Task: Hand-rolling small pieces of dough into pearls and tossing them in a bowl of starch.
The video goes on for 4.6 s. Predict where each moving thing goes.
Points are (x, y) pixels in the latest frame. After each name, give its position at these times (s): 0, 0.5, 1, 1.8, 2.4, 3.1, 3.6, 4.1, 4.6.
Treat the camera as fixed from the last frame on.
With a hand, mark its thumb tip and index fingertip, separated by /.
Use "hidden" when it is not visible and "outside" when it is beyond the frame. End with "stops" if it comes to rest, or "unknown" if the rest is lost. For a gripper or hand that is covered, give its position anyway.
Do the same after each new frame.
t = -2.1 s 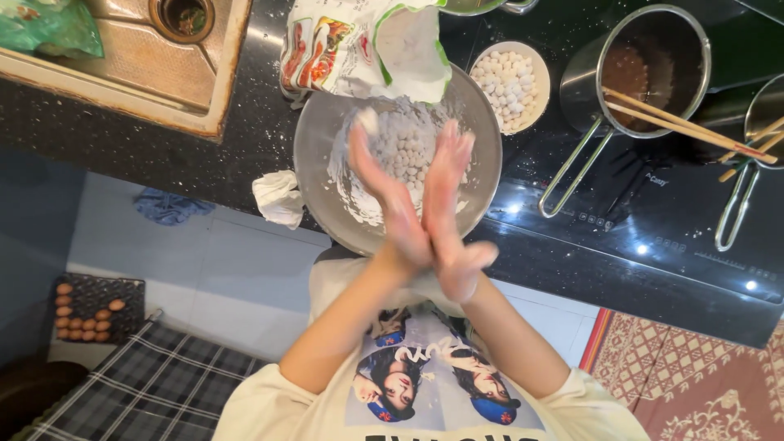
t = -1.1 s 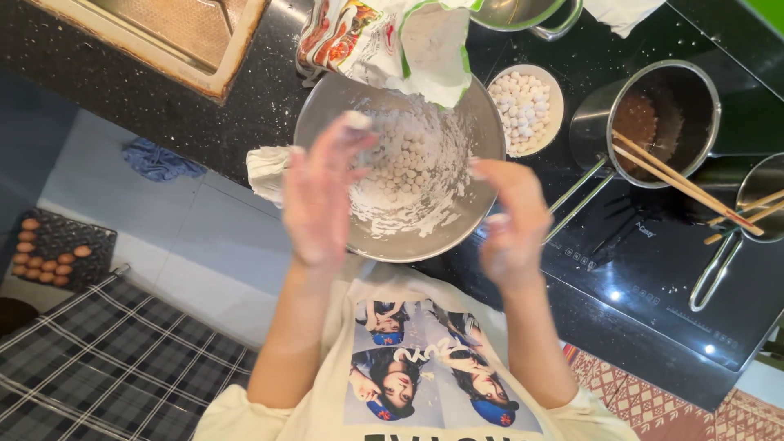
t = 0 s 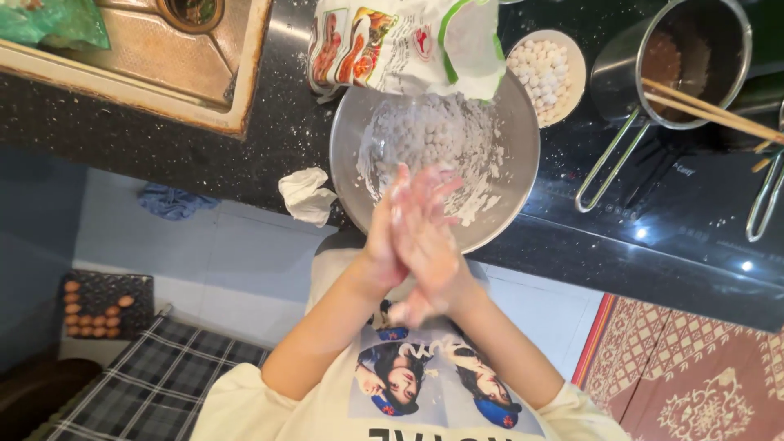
small white dough piece: hidden (447, 145) (482, 189) (477, 210) (408, 188) (442, 186) hidden hidden hidden
left hand: (391, 176)/(438, 164) (381, 149)/(453, 143) (450, 187)/(473, 181) (475, 211)/(473, 206) (408, 174)/(413, 189) (437, 191)/(439, 178) (432, 165)/(435, 151) (438, 164)/(438, 156) (421, 148)/(423, 103)
right hand: (385, 323)/(392, 226) (418, 326)/(438, 246) (485, 217)/(507, 187) (481, 213)/(493, 208) (547, 209)/(520, 230) (516, 194)/(514, 192) (498, 167)/(502, 163) (478, 157)/(463, 134) (538, 180)/(555, 171)

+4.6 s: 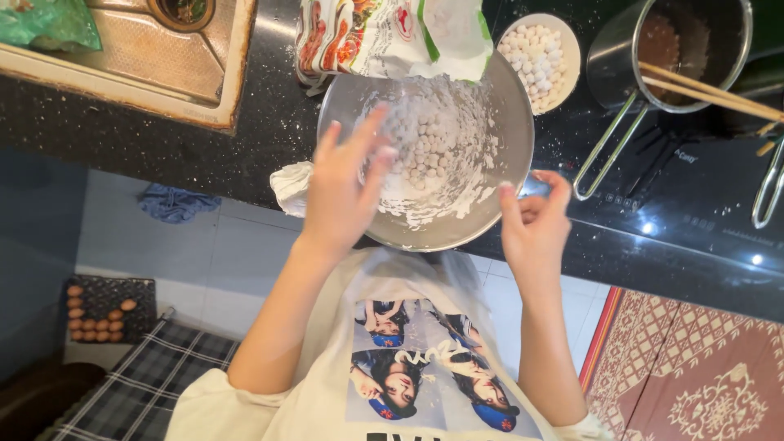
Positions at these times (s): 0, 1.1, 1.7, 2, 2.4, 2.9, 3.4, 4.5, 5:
large steel mixing bowl: (425, 147) (569, 229) (471, 201) (444, 156) (458, 82) (375, 99) (419, 119) (430, 146) (430, 146)
left hand: (381, 156)/(378, 112) (431, 194)/(433, 161) (351, 140)/(356, 107) (249, 73)/(256, 44) (345, 86)/(346, 55) (383, 178)/(392, 161) (409, 156)/(407, 147) (409, 161)/(415, 144) (409, 172)/(413, 151)
right hand: (508, 183)/(526, 174) (560, 293)/(549, 272) (528, 264)/(519, 251) (493, 238)/(490, 223) (480, 214)/(484, 196) (443, 207)/(444, 191) (471, 214)/(472, 196) (543, 192)/(582, 154) (557, 117)/(581, 94)

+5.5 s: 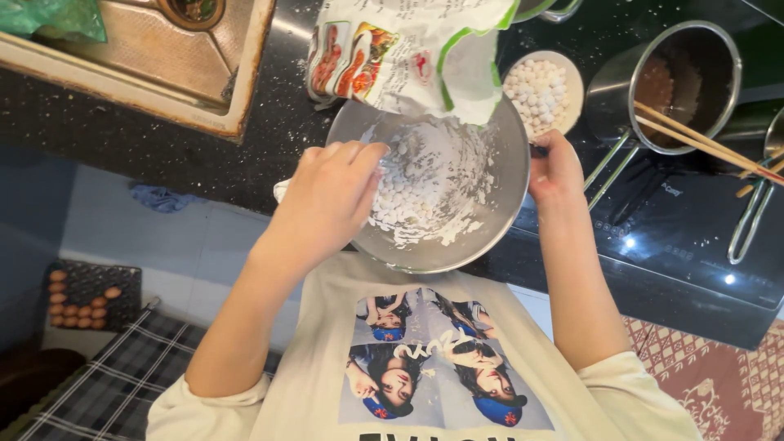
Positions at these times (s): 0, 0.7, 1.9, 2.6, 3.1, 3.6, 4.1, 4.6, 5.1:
small white bowl: (541, 96) (550, 141) (532, 84) stops
small white dough piece: hidden hidden (416, 190) (441, 199) (439, 202) (390, 162) (390, 147) (396, 161) (401, 174)
left hand: (374, 179)/(383, 154) (376, 205)/(388, 197) (410, 198)/(417, 183) (442, 205)/(441, 205) (435, 204)/(431, 206) (396, 168)/(400, 157) (390, 157)/(392, 149) (383, 162)/(380, 158) (391, 182)/(399, 153)
right hand: (538, 140)/(533, 116) (566, 193)/(548, 153) (533, 130)/(527, 109) (451, 219)/(461, 192) (438, 215)/(448, 196) (473, 188)/(474, 173) (456, 165)/(450, 155) (398, 205)/(385, 181) (411, 192)/(408, 179)

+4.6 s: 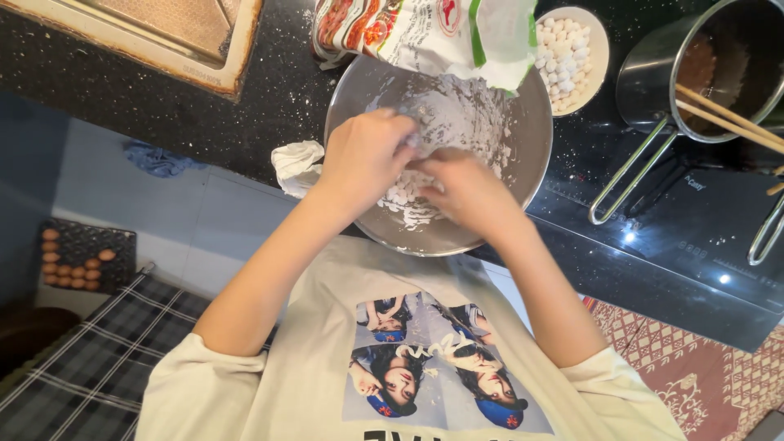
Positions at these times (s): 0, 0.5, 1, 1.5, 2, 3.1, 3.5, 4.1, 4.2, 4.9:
small white dough piece: (428, 141) (431, 155) (457, 166) (432, 150) (417, 138) (440, 158) (442, 165) (405, 143) (411, 138) (434, 149)
left hand: (413, 142)/(410, 137) (422, 165)/(432, 133) (446, 171)/(455, 161) (433, 165)/(438, 142) (419, 148)/(417, 135) (435, 172)/(439, 153) (436, 185)/(435, 162) (410, 153)/(403, 138) (409, 147)/(405, 135) (421, 148)/(406, 123)
right hand: (424, 188)/(412, 162) (440, 175)/(436, 161) (468, 168)/(455, 165) (480, 163)/(471, 171) (455, 153)/(453, 142) (449, 161)/(436, 160) (448, 168)/(439, 172) (454, 159)/(459, 152) (451, 156)/(454, 145) (416, 186)/(419, 173)

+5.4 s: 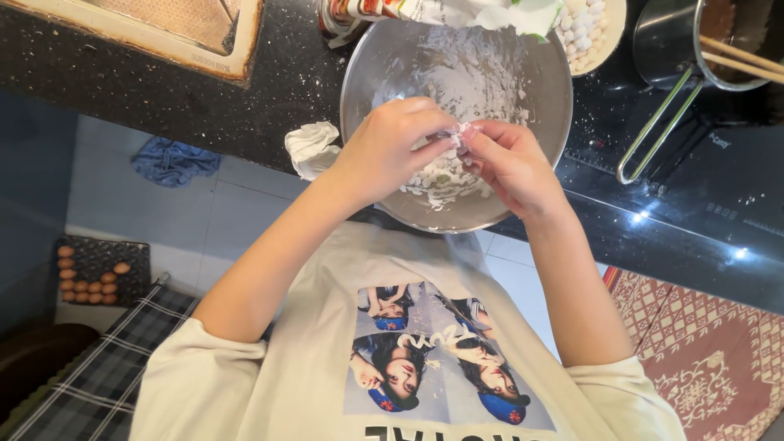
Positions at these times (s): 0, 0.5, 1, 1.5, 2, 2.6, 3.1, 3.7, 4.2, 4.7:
small white bowl: (587, 32) (587, 32) (587, 32) (587, 32) (587, 32) (587, 32) (587, 32) outside outside (474, 75)
small white dough piece: (459, 132) (468, 142) (435, 100) hidden hidden hidden hidden hidden hidden hidden
left hand: (450, 148)/(452, 127) (461, 155)/(462, 138) (425, 108)/(434, 88) (426, 122)/(402, 113) (414, 121)/(408, 91) (419, 149)/(422, 135) (437, 120)/(433, 99) (448, 120)/(442, 102) (444, 84)/(448, 72) (430, 27)/(460, 43)
right hand: (470, 134)/(456, 136) (481, 139)/(467, 143) (495, 127)/(487, 126) (400, 173)/(396, 147) (439, 165)/(421, 136) (434, 163)/(434, 139) (625, 89)/(629, 82) (568, 57)/(562, 35) (645, 92)/(645, 47) (498, 133)/(533, 60)

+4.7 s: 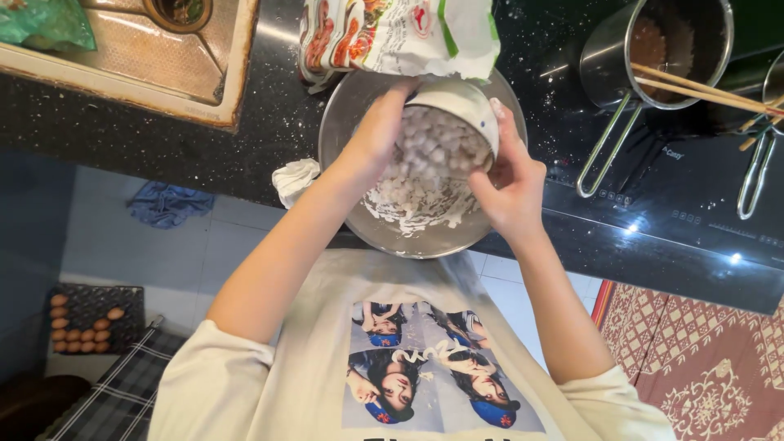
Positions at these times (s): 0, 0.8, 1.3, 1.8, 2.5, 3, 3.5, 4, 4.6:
small white bowl: (446, 131) (441, 142) (453, 132) (459, 133) (574, 77) (544, 60) (548, 54) stops
left hand: (410, 82)/(438, 92) (416, 112)/(439, 84) (422, 86)/(437, 86) (445, 155)/(451, 125) (425, 165)/(415, 135) (413, 199)/(427, 165) (395, 204)/(427, 145) (404, 179)/(411, 123) (388, 212)/(410, 131)
right hand: (478, 169)/(501, 106) (473, 177)/(461, 172) (484, 167)/(503, 89) (482, 173)/(508, 97) (570, 134)/(620, 71) (551, 92)/(571, 57) (551, 101)/(578, 76) (419, 203)/(424, 127) (419, 171)/(434, 113)

